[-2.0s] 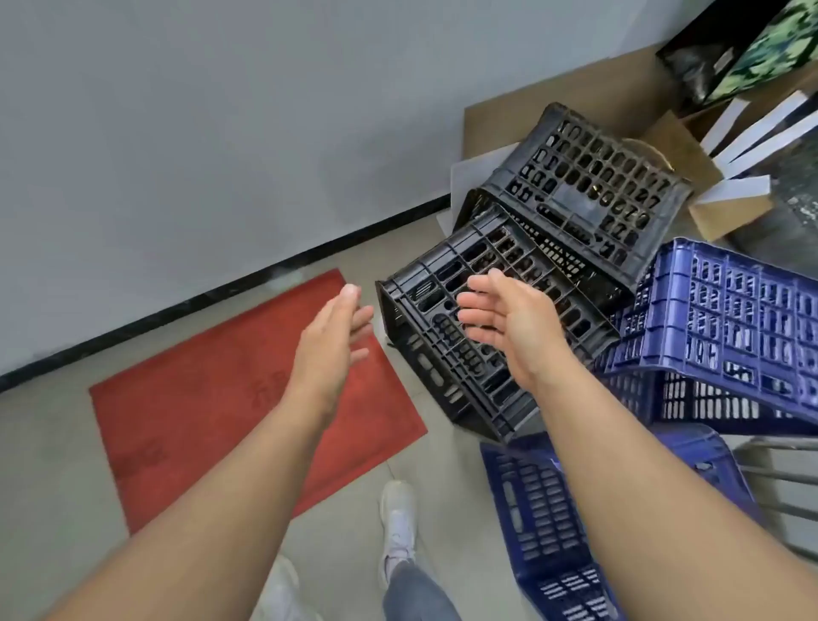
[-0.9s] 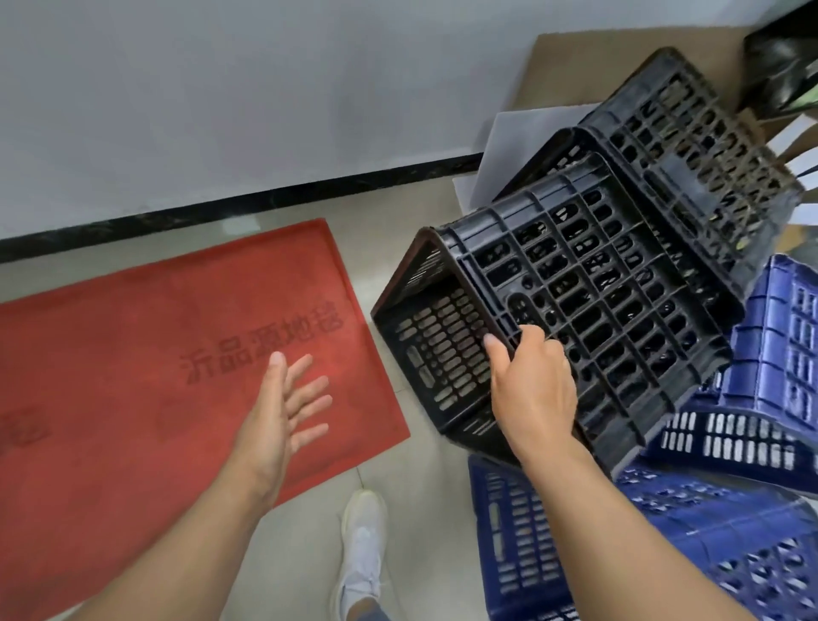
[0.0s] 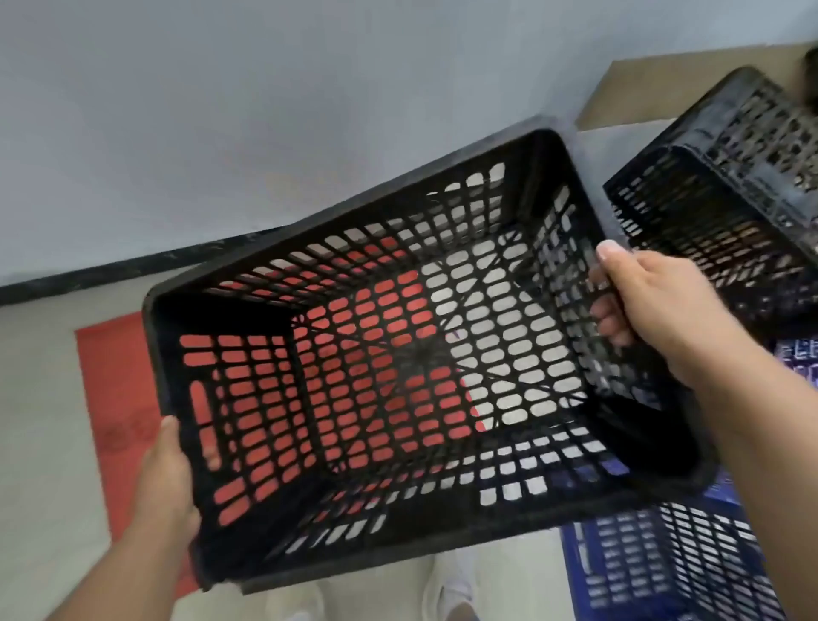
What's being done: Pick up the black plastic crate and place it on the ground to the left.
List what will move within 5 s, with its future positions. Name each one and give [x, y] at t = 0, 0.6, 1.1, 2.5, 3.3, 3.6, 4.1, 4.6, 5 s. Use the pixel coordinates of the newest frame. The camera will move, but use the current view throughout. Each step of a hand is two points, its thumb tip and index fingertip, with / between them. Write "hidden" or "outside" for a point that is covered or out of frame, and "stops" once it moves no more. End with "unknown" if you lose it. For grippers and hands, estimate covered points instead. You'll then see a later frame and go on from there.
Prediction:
black plastic crate: [428, 365] [276, 411] [273, 412] outside outside outside outside stops
left hand: [173, 414]/[202, 426] [49, 465]/[67, 460] [24, 495]/[48, 488] outside outside outside outside outside outside
right hand: [597, 240]/[583, 282] [401, 345]/[399, 353] [386, 339]/[376, 351] outside outside outside outside outside outside

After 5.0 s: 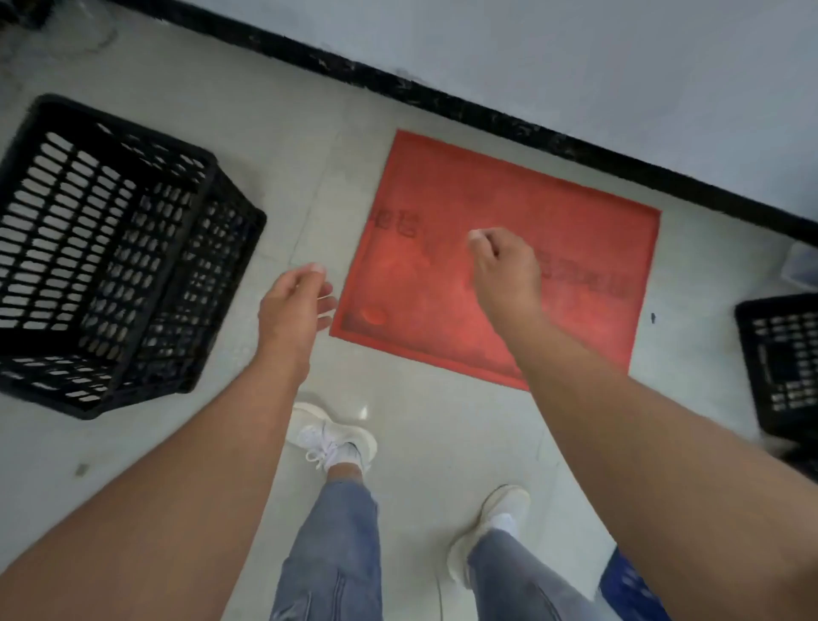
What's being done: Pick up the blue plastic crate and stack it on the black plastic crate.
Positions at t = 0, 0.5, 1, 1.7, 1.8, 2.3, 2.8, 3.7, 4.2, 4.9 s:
blue plastic crate with white marks: [629, 592] [629, 592] [629, 592] [629, 592] [629, 592] [629, 592] outside outside [749, 454] [577, 246]
left hand: [318, 267]/[324, 268] [631, 339]/[637, 337] [772, 391]/[755, 392] outside outside outside [802, 533]/[780, 522] [654, 393]/[611, 387] [554, 306]/[547, 318] [443, 161]/[448, 177]
right hand: [476, 234]/[461, 249] [807, 380]/[766, 386] outside outside outside outside outside outside outside [728, 255]/[699, 264]

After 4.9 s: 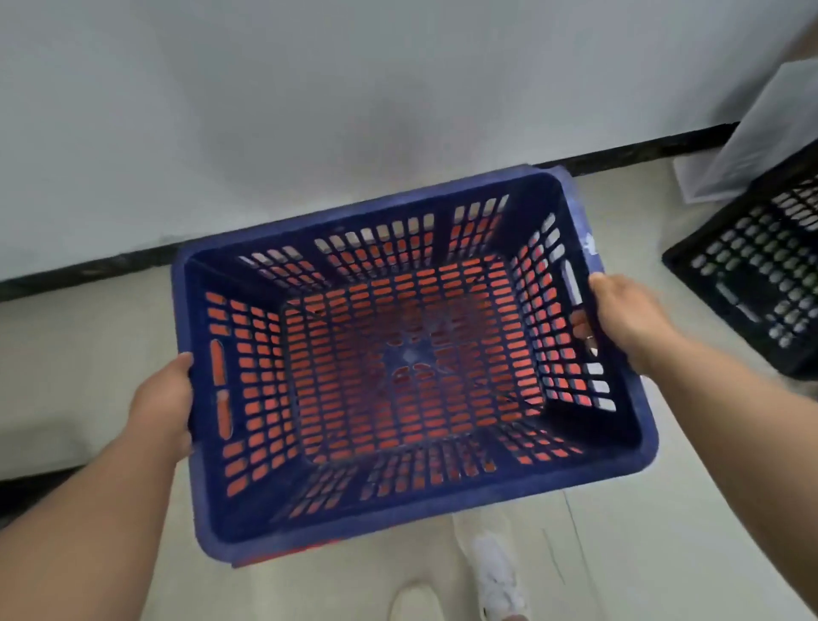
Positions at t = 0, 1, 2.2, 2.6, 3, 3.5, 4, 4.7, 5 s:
blue plastic crate with white marks: [412, 361] [378, 354] [159, 431] outside outside outside outside outside outside
left hand: [192, 352]/[217, 361] [202, 380]/[223, 373] outside unknown
right hand: [597, 276]/[575, 297] [534, 295]/[526, 313] [367, 183]/[374, 241] outside outside outside outside outside outside

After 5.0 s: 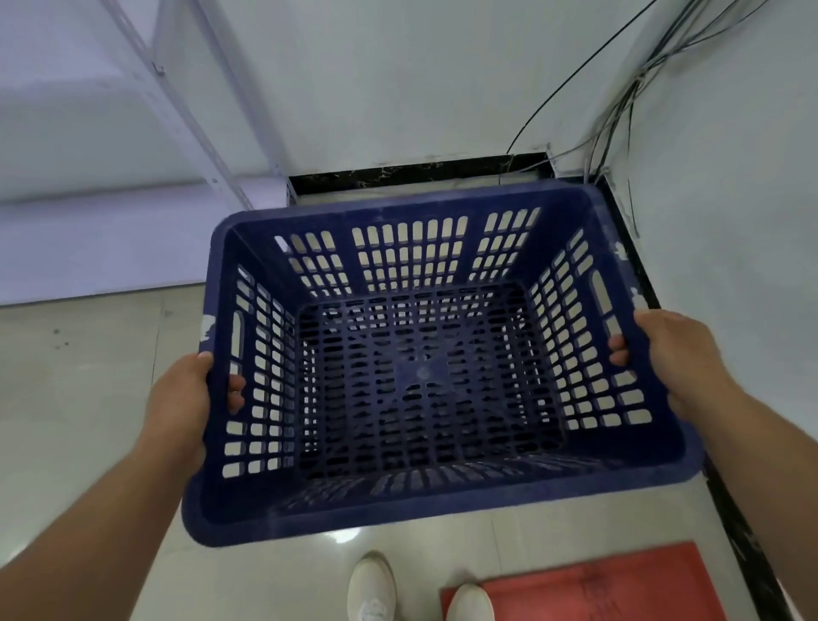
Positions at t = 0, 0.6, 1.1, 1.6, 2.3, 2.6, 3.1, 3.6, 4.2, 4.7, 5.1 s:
blue plastic crate with white marks: [428, 368] [427, 367] [429, 372] [432, 365] [430, 368] [421, 367] [422, 371] [427, 358] [425, 365] [416, 345] [418, 331]
left hand: [208, 357]/[235, 364] [208, 360]/[233, 364] [207, 374]/[232, 374] [207, 354]/[231, 355] [211, 367]/[235, 366] [205, 354]/[233, 359] [199, 357]/[227, 362] [200, 339]/[226, 346] [205, 343]/[231, 353] [199, 343]/[225, 360] [207, 353]/[225, 354]
right hand: [635, 315]/[613, 328] [636, 319]/[613, 333] [637, 328]/[613, 340] [632, 320]/[610, 331] [634, 323]/[612, 334] [636, 314]/[611, 336] [628, 324]/[604, 344] [626, 309]/[604, 328] [629, 322]/[606, 341] [636, 311]/[609, 330] [629, 305]/[609, 320]

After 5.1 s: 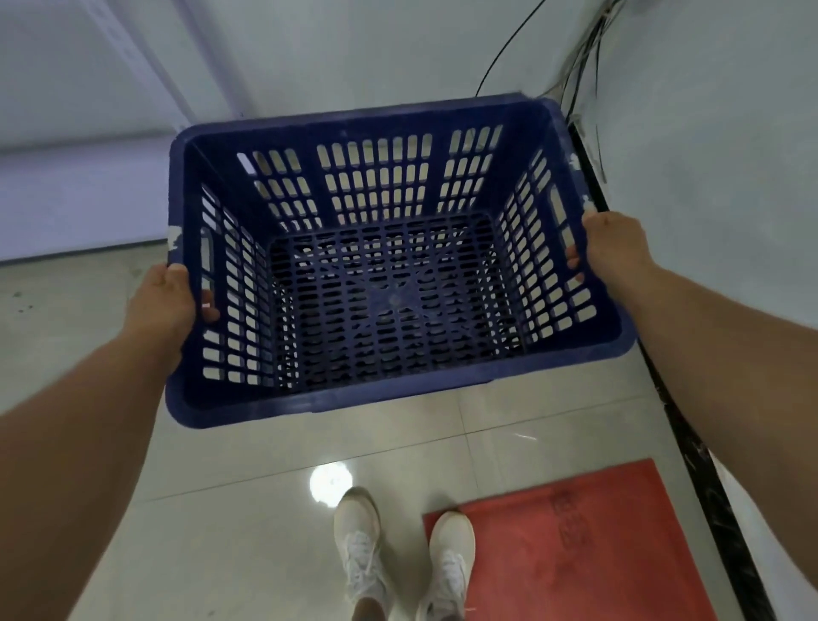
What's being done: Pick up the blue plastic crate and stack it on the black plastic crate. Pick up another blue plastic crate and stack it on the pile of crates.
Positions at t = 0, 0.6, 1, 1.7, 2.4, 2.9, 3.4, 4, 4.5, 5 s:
left hand: [175, 265]/[196, 271] [173, 259]/[165, 258] [269, 269]/[253, 242] outside unknown
right hand: [587, 212]/[570, 231] [591, 222]/[591, 238] [594, 259]/[612, 251] outside unknown

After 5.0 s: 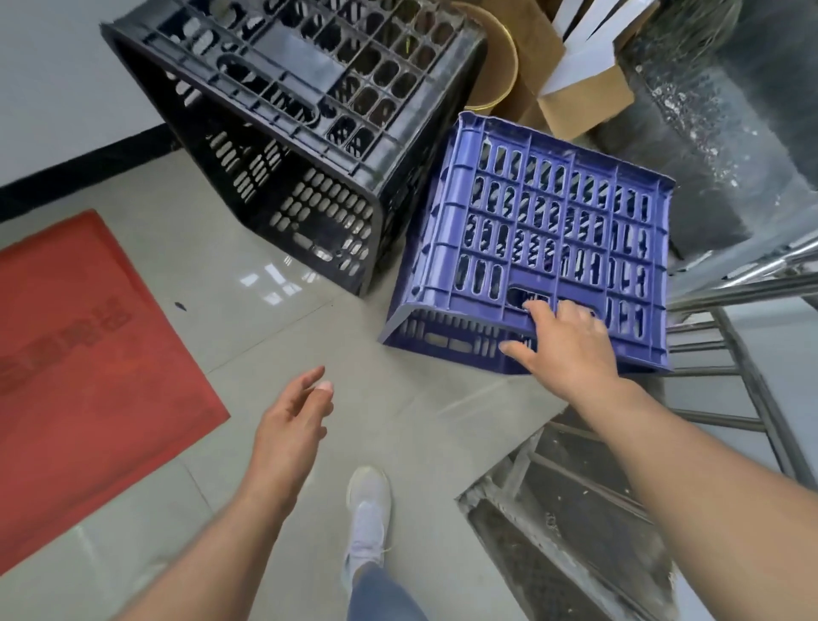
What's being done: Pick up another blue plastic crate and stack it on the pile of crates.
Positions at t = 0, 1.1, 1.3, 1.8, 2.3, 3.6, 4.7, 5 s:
blue plastic crate: [537, 250] [417, 375] [391, 387] [271, 463] [8, 472] outside outside outside
left hand: [325, 382]/[325, 364] [183, 473]/[192, 452] [160, 482]/[166, 465] [71, 508]/[119, 508] outside outside outside outside
right hand: [501, 337]/[529, 303] [367, 388]/[417, 374] [334, 387]/[394, 372] [177, 390]/[276, 426] [14, 337]/[57, 377] outside/[3, 334] outside outside

